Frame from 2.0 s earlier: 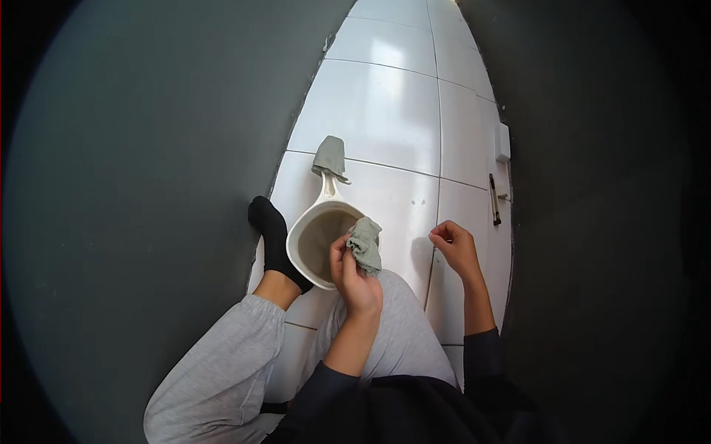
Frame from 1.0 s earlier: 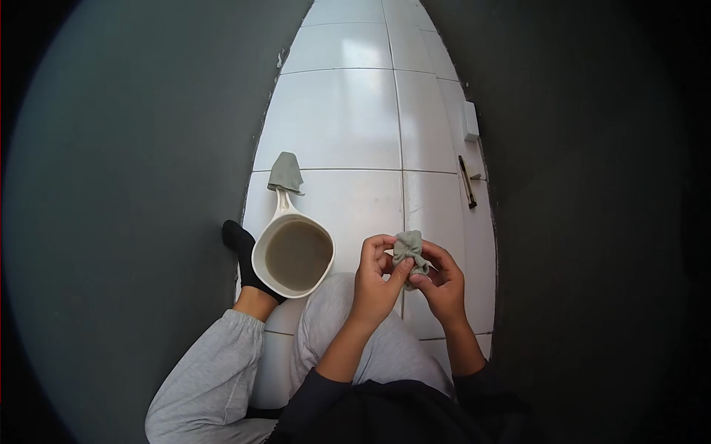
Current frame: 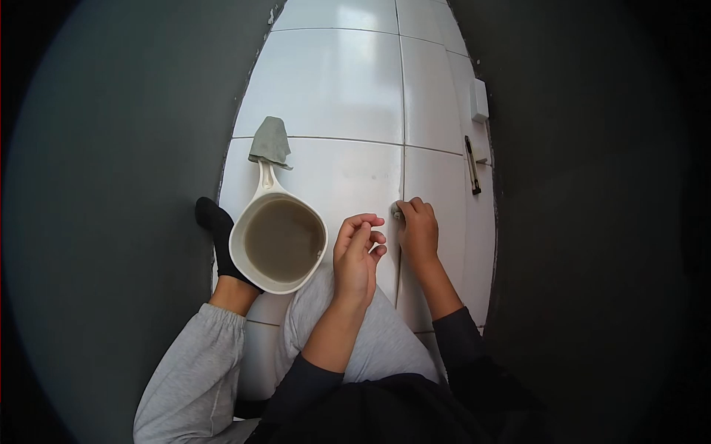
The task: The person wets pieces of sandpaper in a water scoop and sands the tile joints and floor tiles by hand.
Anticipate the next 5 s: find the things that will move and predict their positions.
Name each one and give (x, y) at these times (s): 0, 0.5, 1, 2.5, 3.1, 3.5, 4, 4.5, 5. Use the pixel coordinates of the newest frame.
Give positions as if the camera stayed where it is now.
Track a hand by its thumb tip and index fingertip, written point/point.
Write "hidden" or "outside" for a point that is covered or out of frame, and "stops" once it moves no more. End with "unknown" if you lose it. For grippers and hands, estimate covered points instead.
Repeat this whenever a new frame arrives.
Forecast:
crumpled gray-green sandpaper: (399, 212) (400, 207) (402, 210) (404, 181) (403, 176) (401, 239) (399, 246) (399, 242) (399, 239)
right hand: (407, 222)/(401, 207) (407, 213)/(404, 204) (404, 216)/(405, 208) (405, 187)/(407, 181) (405, 181)/(407, 177) (401, 238)/(404, 233) (399, 246)/(403, 239) stops

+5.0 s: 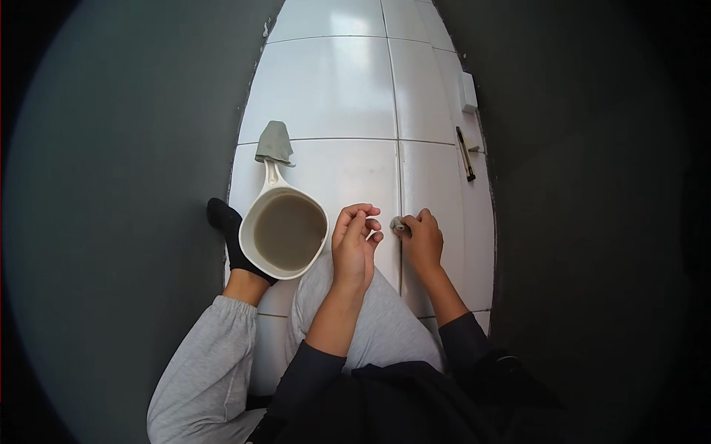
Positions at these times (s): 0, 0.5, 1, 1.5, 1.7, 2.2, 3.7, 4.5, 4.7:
crumpled gray-green sandpaper: (399, 226) (399, 196) (400, 212) (400, 224) (400, 243) (399, 228) (398, 219) (399, 240) (400, 247)
left hand: (361, 212)/(367, 208) (360, 210)/(366, 207) (360, 224)/(366, 220) (366, 217)/(372, 214) (361, 218)/(368, 215) (362, 218)/(368, 215) (368, 215)/(376, 214) (374, 223)/(382, 232) (387, 219)/(398, 235)
right hand: (399, 231)/(402, 223) (400, 203)/(403, 197) (401, 220)/(403, 214) (401, 231)/(403, 225) (401, 247)/(402, 241) (401, 234)/(402, 227) (401, 223)/(403, 217) (401, 244)/(403, 236) (403, 250)/(404, 242)

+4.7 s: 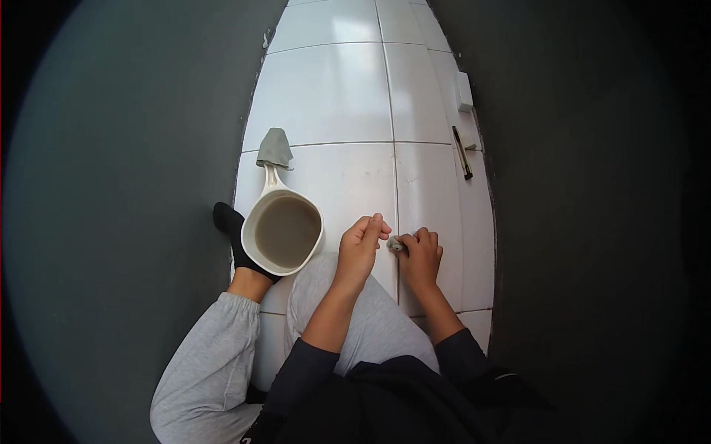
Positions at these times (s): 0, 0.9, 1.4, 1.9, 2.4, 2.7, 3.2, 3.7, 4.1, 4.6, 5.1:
crumpled gray-green sandpaper: (397, 245) (396, 248) (396, 236) (396, 223) (396, 213) (398, 259) (397, 235) (392, 150) (399, 246) (392, 155) (397, 234)
folded gray-green sandpaper sheet: (274, 149) (276, 143) (368, 249) (350, 246) (360, 247) (366, 248) (363, 245) stops
left hand: (377, 216)/(389, 231) (276, 156)/(269, 142) (339, 234)/(327, 224) (340, 237)/(331, 230) (351, 240)/(346, 232) (357, 240)/(351, 232) (356, 236)/(348, 225) (352, 233)/(343, 223) (352, 235)/(344, 225) (347, 232)/(338, 222) (352, 235)/(343, 224)
right hand: (399, 248)/(401, 241) (398, 252)/(399, 245) (399, 237)/(401, 230) (397, 230)/(399, 223) (397, 221)/(400, 215) (396, 260)/(400, 252) (396, 238)/(399, 230) (392, 155)/(397, 148) (397, 247)/(398, 239) (392, 161)/(397, 154) (396, 239)/(400, 230)

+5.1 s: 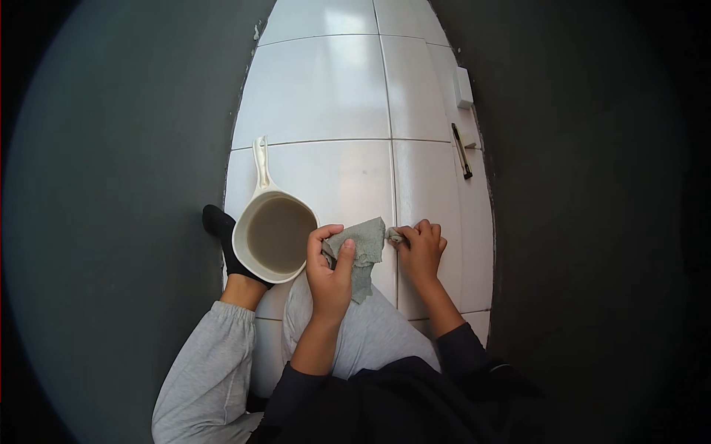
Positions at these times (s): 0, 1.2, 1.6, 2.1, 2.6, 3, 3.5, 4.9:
crumpled gray-green sandpaper: (396, 235) (394, 215) (396, 288) (395, 291) (395, 272) (395, 249) (394, 272) (393, 253)
folded gray-green sandpaper sheet: (361, 251) (361, 270) (363, 267) (361, 268) (360, 265) (366, 266) (369, 259) (361, 264)
left hand: (351, 241)/(341, 228) (352, 265)/(344, 250) (355, 265)/(351, 252) (352, 261)/(348, 249) (352, 260)/(348, 247) (357, 258)/(354, 248) (360, 255)/(357, 244) (353, 257)/(349, 245)
right hand: (395, 241)/(398, 232) (397, 220)/(395, 213) (399, 290)/(399, 282) (396, 292)/(398, 285) (396, 277)/(399, 270) (395, 258)/(397, 251) (395, 276)/(397, 270) (395, 257)/(398, 253)

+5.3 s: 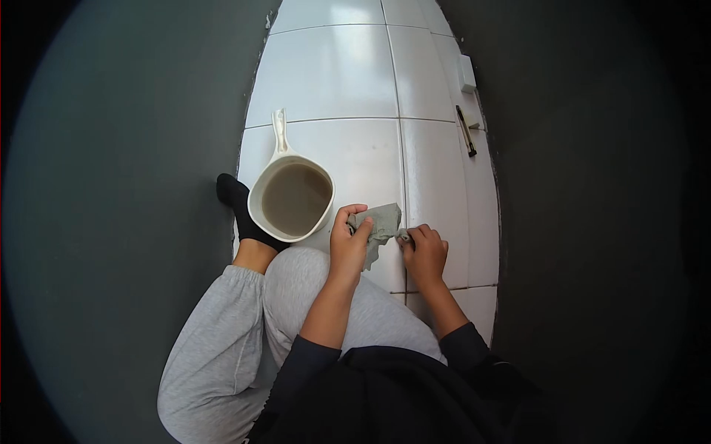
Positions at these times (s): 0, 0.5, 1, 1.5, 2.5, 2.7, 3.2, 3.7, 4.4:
crumpled gray-green sandpaper: (404, 236) (403, 261) (404, 259) (403, 235) (406, 218) (404, 232) (404, 217) (403, 232) (417, 210)
right hand: (404, 240)/(408, 236) (405, 264)/(408, 257) (404, 263)/(408, 255) (404, 242)/(408, 238) (405, 226)/(408, 220) (405, 239)/(409, 233) (404, 222)/(408, 216) (404, 236)/(408, 231) (415, 217)/(421, 210)

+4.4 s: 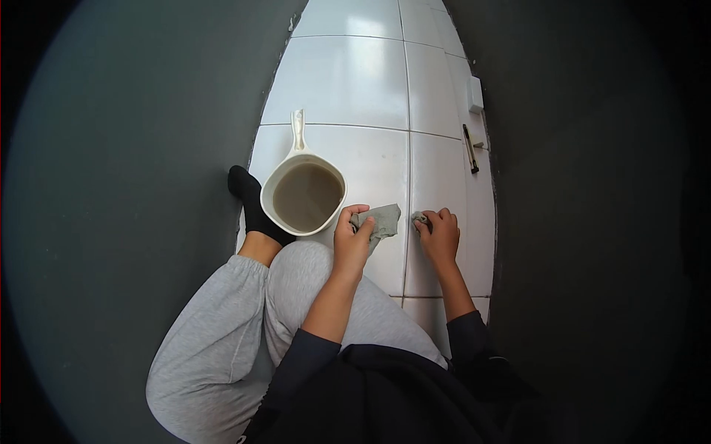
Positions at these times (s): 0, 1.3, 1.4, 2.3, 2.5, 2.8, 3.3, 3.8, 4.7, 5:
crumpled gray-green sandpaper: (420, 219) (407, 207) (407, 196) (405, 265) (402, 284) (404, 271) (407, 196) (404, 263) (408, 157) (408, 221)
right hand: (418, 225)/(423, 219) (405, 213)/(410, 208) (407, 201)/(411, 197) (406, 268)/(409, 264) (405, 290)/(405, 282) (406, 277)/(406, 271) (407, 200)/(411, 197) (405, 264)/(408, 259) (408, 159)/(412, 156) (407, 222)/(412, 217)

